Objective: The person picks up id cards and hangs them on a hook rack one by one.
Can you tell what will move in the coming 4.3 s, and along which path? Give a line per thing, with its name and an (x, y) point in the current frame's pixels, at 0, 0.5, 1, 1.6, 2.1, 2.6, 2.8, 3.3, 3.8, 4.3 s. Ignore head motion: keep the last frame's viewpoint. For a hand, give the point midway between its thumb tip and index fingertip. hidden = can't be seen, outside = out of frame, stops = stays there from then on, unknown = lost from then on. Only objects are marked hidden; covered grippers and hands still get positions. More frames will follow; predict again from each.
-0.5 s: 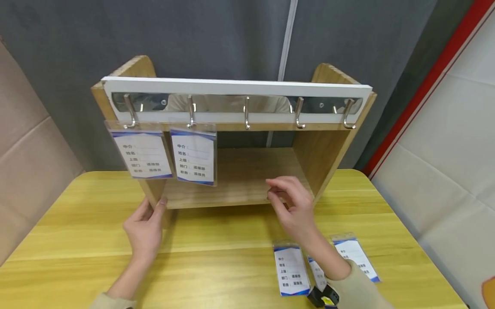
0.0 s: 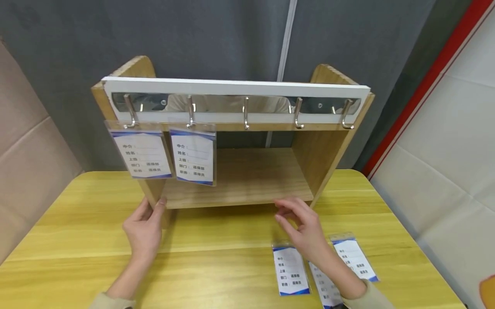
right hand: (275, 211) (281, 221) (284, 228) (286, 232) (289, 243) (293, 245) (293, 247) (292, 248) stops

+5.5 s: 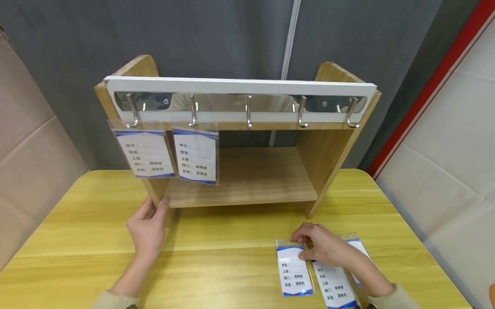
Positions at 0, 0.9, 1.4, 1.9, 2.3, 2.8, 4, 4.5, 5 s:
white and blue ID card in clear sleeve: (295, 269) (293, 265) (290, 263) (285, 260) (282, 256) (277, 244) (267, 214) (260, 195) (256, 183)
right hand: (294, 252) (292, 244) (291, 240) (288, 237) (286, 233) (285, 223) (282, 195) (276, 177) (272, 161)

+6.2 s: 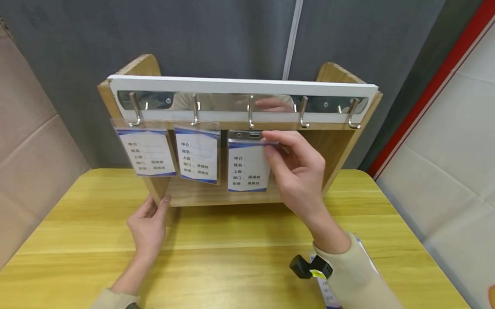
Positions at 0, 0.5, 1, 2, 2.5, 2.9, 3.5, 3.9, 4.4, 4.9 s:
white and blue ID card in clear sleeve: (249, 163) (249, 157) (250, 156) (249, 156) (249, 155) stops
right hand: (265, 143) (265, 133) (257, 134) (256, 132) (256, 132) (261, 133) (268, 141) (279, 151) (291, 180) (300, 203)

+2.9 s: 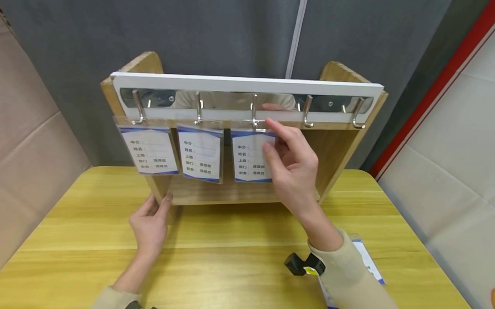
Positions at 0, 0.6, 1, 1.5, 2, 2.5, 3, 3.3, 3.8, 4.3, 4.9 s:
right hand: (264, 132) (272, 141) (282, 150) (294, 179) (302, 203) (314, 214) (325, 219) (332, 224) (332, 238) (329, 244) (329, 255)

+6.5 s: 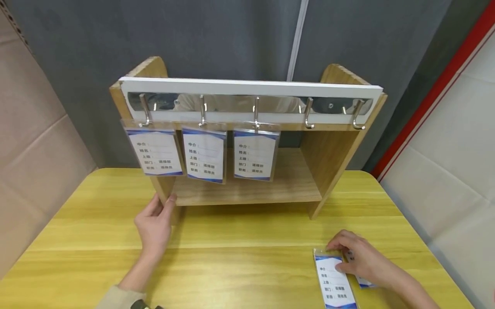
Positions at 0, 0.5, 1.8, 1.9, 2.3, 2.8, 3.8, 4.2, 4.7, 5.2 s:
white and blue ID card in clear sleeve: (335, 280) (332, 274) (324, 259) (324, 259) (322, 257) (321, 255) (321, 238) (322, 227) (319, 214) (309, 198)
right hand: (330, 262) (330, 257) (329, 238) (329, 238) (329, 238) (327, 235) (332, 221) (333, 212) (332, 198) (324, 185)

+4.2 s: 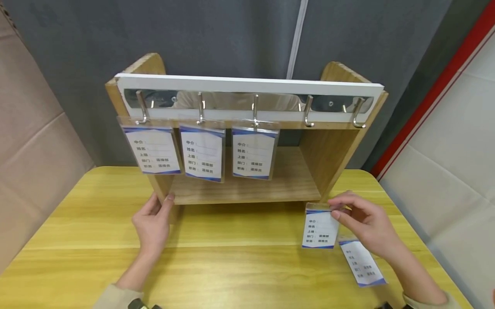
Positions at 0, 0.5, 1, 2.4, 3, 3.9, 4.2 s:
white and blue ID card in clear sleeve: (321, 227) (318, 213) (308, 197) (302, 164) (299, 152) stops
right hand: (332, 211) (331, 197) (323, 184) (323, 149) (320, 130) (324, 126) (321, 125)

